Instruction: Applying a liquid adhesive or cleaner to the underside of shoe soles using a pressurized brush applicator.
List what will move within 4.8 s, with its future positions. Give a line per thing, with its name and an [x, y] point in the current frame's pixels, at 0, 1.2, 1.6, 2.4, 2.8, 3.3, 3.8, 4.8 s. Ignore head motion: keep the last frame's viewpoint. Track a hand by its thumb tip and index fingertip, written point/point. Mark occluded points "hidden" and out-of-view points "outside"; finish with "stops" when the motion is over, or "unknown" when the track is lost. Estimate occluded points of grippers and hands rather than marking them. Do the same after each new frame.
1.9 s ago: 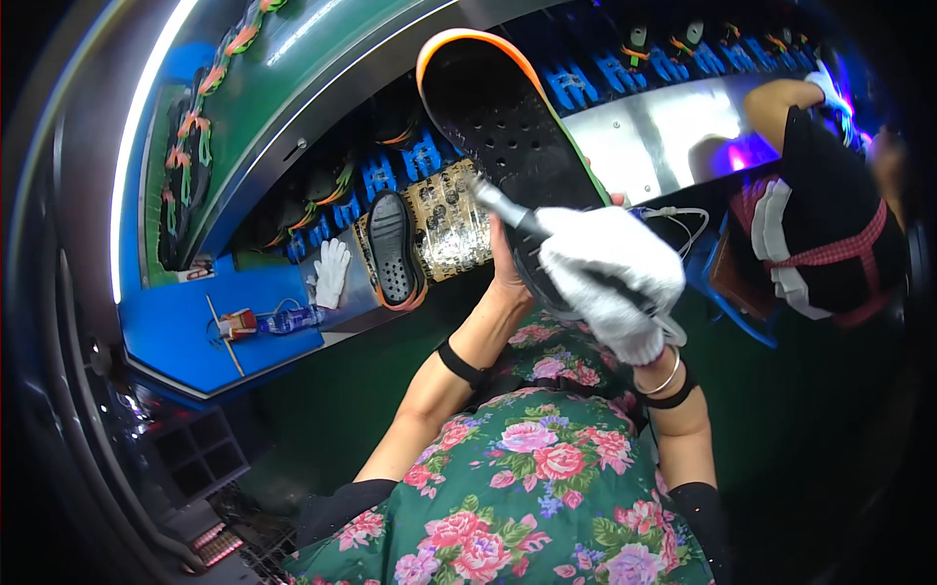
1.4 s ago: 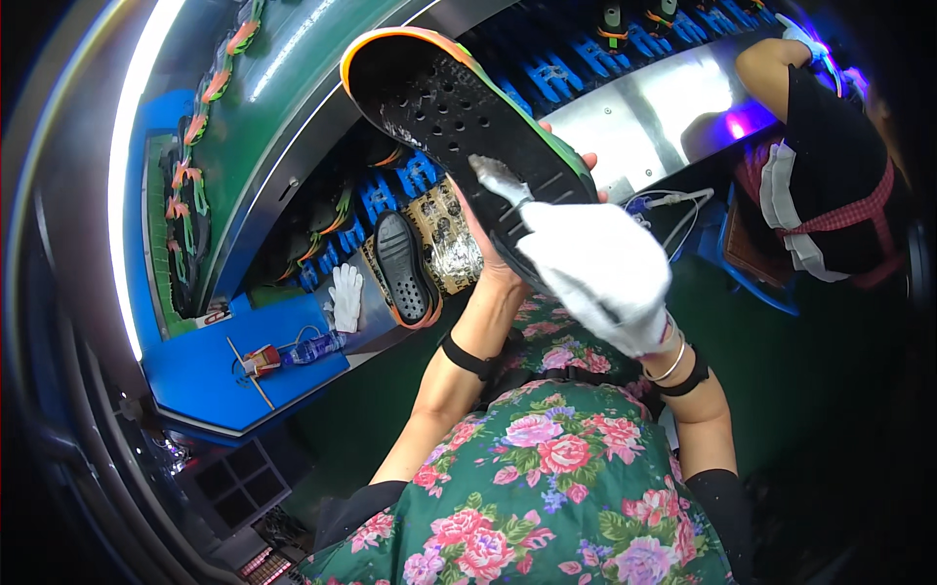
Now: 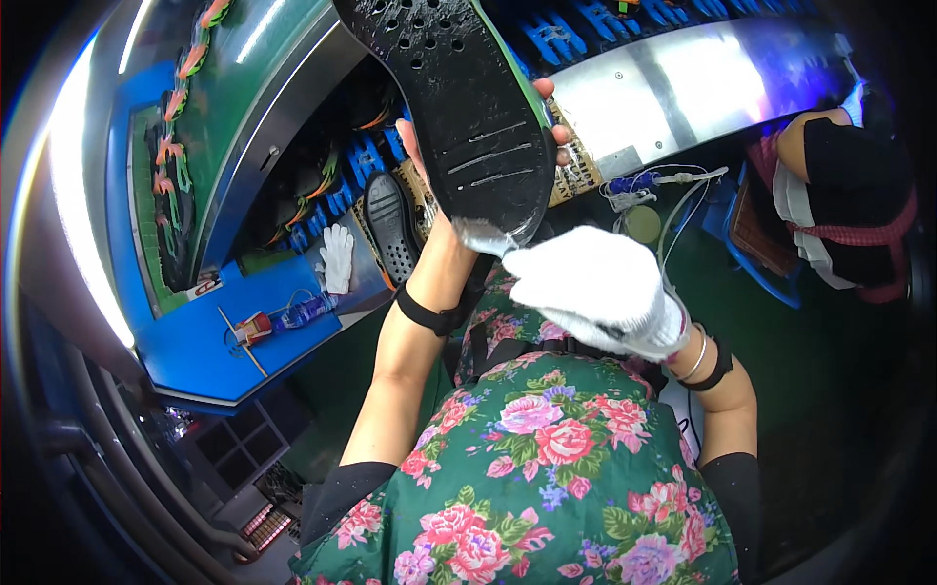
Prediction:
brush applicator with hose: [521, 259] [483, 235] [430, 191] [534, 181] [582, 194] [593, 175] [476, 204] [452, 158]
black shoe sole with orange heel: [461, 95] [492, 86] [424, 153] hidden hidden hidden hidden hidden
black shoe sole with orange heel: hidden hidden hidden hidden outside [319, 182] [490, 230] [492, 215]
left hand: [381, 125]/[508, 62] [411, 84]/[496, 81] [370, 176]/[433, 143] [272, 31]/[257, 30] outside [223, 202]/[231, 178] [403, 196]/[492, 181] [403, 219]/[480, 172]
right hand: [547, 289]/[523, 276] [511, 267]/[500, 251] [466, 206]/[445, 188] [544, 189]/[541, 169] [593, 197]/[591, 179] [605, 190]/[605, 171] [496, 214]/[484, 179] [483, 219]/[469, 189]

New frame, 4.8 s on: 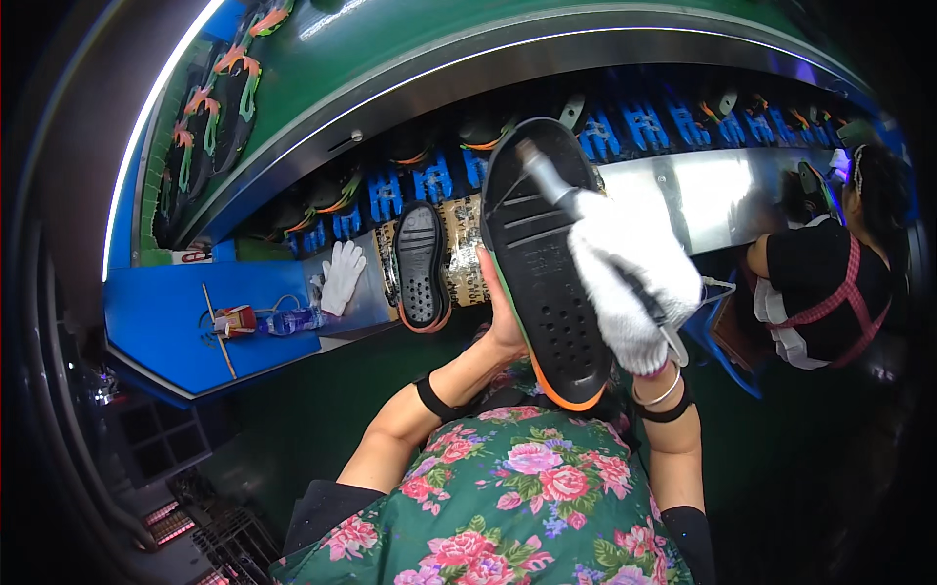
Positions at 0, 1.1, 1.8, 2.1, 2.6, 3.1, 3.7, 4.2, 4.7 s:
brush applicator with hose: [574, 205] [570, 229] [560, 264] [569, 268] [549, 292] [557, 299] [555, 312] [571, 301] [574, 306]
black shoe sole with orange heel: [549, 266] [525, 240] [516, 211] [513, 198] [507, 186] [503, 178] [509, 170] [509, 172] [548, 195]
left hand: [461, 250]/[552, 227] [459, 228]/[538, 212] [433, 203]/[570, 218] [424, 195]/[561, 197] [404, 187]/[547, 186] [404, 186]/[545, 177] [431, 176]/[556, 179] [399, 174]/[548, 156] [441, 157]/[586, 164]
right hand: [580, 261]/[585, 232] [585, 288]/[577, 256] [569, 318]/[556, 296] [585, 310]/[579, 287] [570, 323]/[567, 313] [572, 333]/[570, 316] [565, 352]/[559, 330] [585, 338]/[588, 318] [586, 338]/[584, 326]

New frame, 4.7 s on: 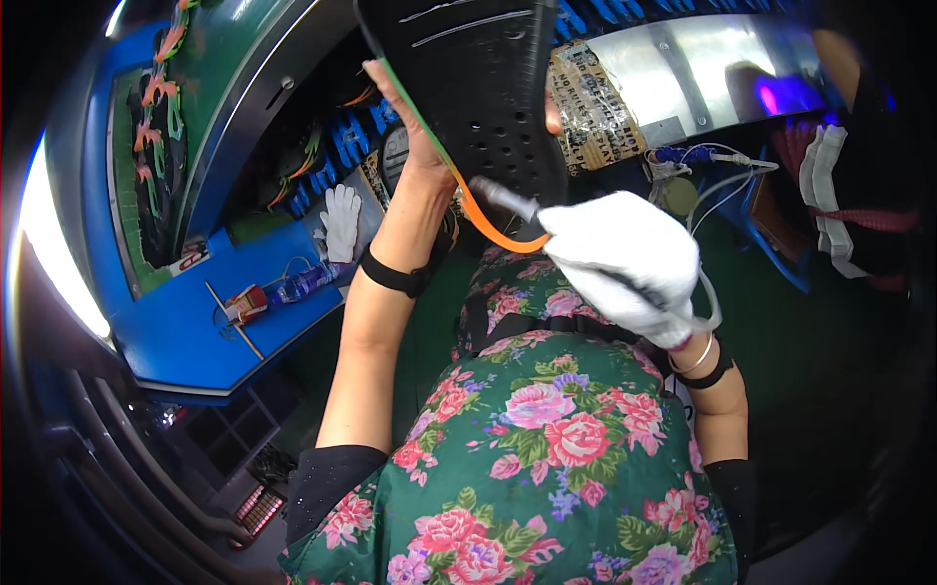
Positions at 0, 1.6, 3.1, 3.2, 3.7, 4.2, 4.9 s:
brush applicator with hose: [545, 216] [575, 158] [525, 109] [516, 123] [478, 230] [507, 209] [515, 223]
black shoe sole with orange heel: [479, 85] [523, 134] [484, 102] [484, 95] [439, 84] [431, 88] [490, 88]
left hand: [334, 89]/[518, 33] [419, 142]/[502, 109] [426, 130]/[515, 90] [428, 117]/[525, 84] [400, 103]/[488, 38] [364, 107]/[499, 42] [375, 100]/[528, 70]
right hand: [572, 255]/[560, 243] [587, 192]/[581, 175] [561, 177]/[536, 132] [551, 195]/[521, 171] [522, 268]/[500, 260] [533, 258]/[515, 245] [551, 262]/[532, 254]

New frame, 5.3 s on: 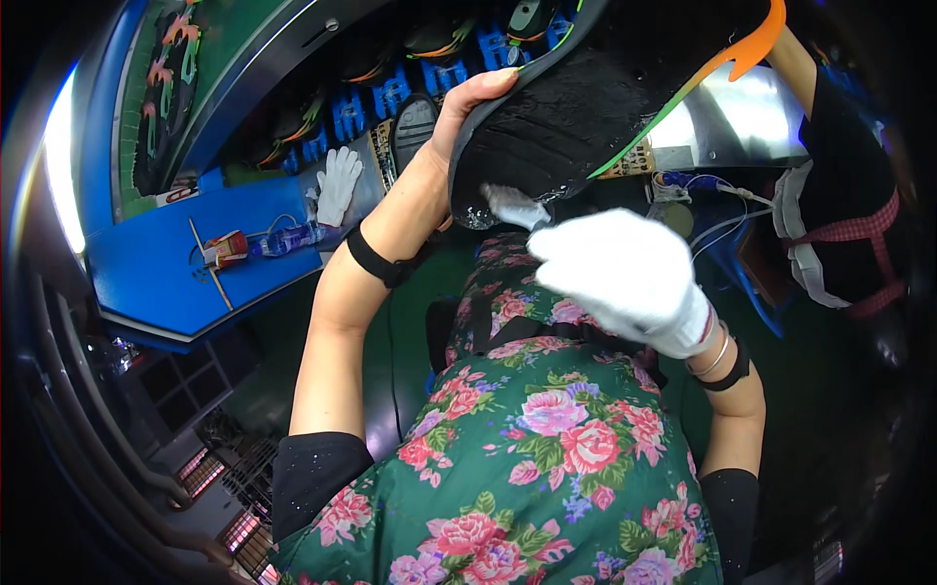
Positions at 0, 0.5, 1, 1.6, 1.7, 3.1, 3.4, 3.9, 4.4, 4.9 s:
brush applicator with hose: [546, 227] [577, 185] [610, 156] [612, 172] [616, 167] [638, 149] [570, 135] [586, 152] [590, 25] [642, 24]
black shoe sole with orange heel: [600, 88] [560, 110] [396, 82] hidden hidden hidden hidden hidden hidden hidden
black shoe sole with orange heel: hidden hidden hidden hidden hidden [412, 168] [510, 205] [542, 163] [551, 133] [598, 137]
left hand: [492, 68]/[547, 75] [497, 93]/[570, 102] [301, 140]/[441, 65] outside outside [293, 73]/[305, 63] [430, 83]/[487, 86] [438, 135]/[577, 148] [436, 124]/[557, 85] [478, 122]/[613, 100]
right hand: [563, 288]/[544, 272] [601, 203]/[594, 188] [633, 182]/[631, 156] [625, 179]/[626, 162] [630, 177]/[631, 161] [669, 170]/[654, 135] [616, 167]/[593, 126] [610, 182]/[601, 145] [618, 108]/[607, 57] [630, 108]/[623, 56]

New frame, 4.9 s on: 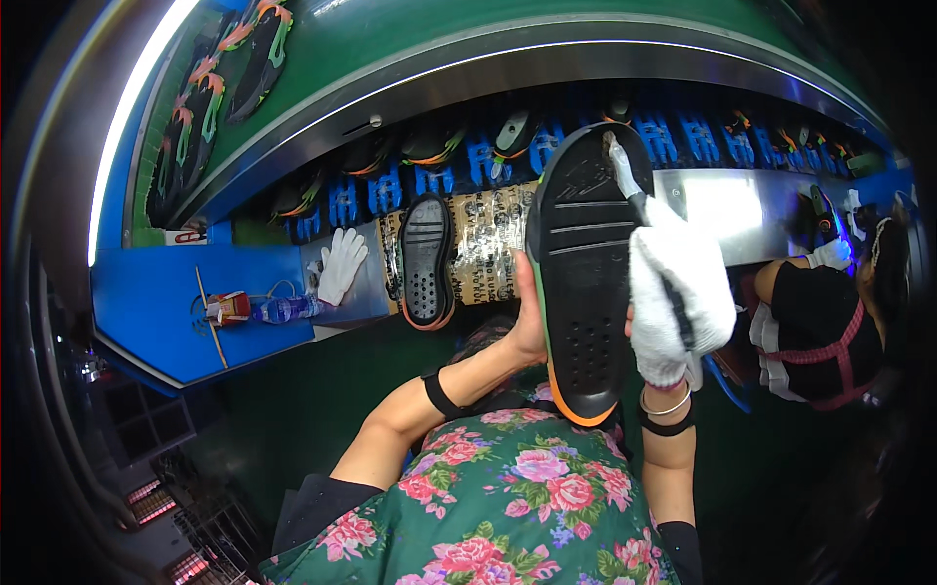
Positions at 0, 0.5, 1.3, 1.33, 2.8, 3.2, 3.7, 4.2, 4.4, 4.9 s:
brush applicator with hose: [640, 205] [572, 224] [563, 275] [569, 274] [587, 320] [606, 328] [624, 327] [604, 336] [619, 338] [611, 343]
black shoe sole with orange heel: [589, 275] [580, 263] [567, 254] [569, 253] [598, 260] [614, 257] [589, 236] [596, 229] [598, 231] [608, 221]
left hand: [494, 249]/[605, 247] [494, 240]/[588, 238] [509, 235]/[584, 229] [503, 232]/[583, 227] [519, 219]/[629, 252] [537, 217]/[643, 250] [515, 212]/[629, 248] [518, 198]/[630, 241] [519, 193]/[633, 240] [530, 179]/[648, 228]
right hand: [618, 268]/[621, 236] [581, 286]/[573, 278] [575, 313]/[575, 298] [582, 308]/[583, 295] [591, 355]/[593, 347] [608, 357]/[612, 354] [624, 356]/[636, 337] [603, 374]/[608, 362] [620, 371]/[629, 358] [618, 365]/[626, 359]

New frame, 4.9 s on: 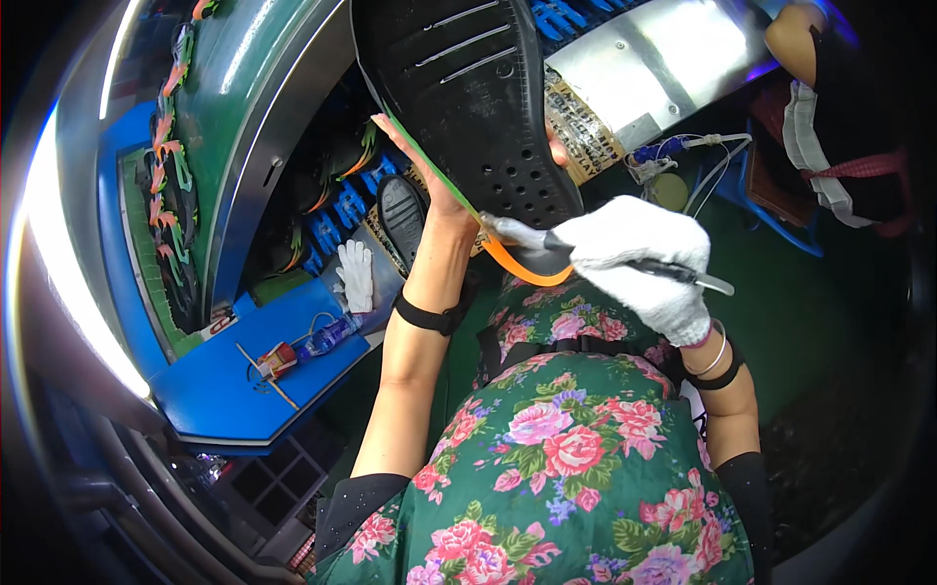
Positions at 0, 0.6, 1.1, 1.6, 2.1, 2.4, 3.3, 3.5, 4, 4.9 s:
brush applicator with hose: [556, 244] [561, 249] [587, 228] [556, 265] [541, 292] [537, 287] [540, 233] [543, 236] [493, 160] [438, 197]
black shoe sole with orange heel: [471, 113] [451, 97] [486, 94] [523, 104] [519, 117] [541, 133] [519, 209] [513, 194] [519, 186] [464, 162]
left hand: [363, 133]/[527, 88] [351, 129]/[492, 49] [358, 112]/[512, 46] [415, 71]/[545, 48] [421, 77]/[522, 61] [470, 77]/[543, 98] [480, 231]/[507, 208] [435, 230]/[496, 193] [460, 217]/[538, 174] [421, 208]/[492, 161]
right hand: [583, 266]/[584, 256] [590, 276]/[587, 272] [609, 252]/[609, 241] [591, 292]/[577, 286] [580, 320]/[568, 310] [580, 307]/[556, 308] [563, 259]/[541, 246] [569, 265]/[549, 249] [550, 218]/[502, 204] [486, 249]/[446, 242]

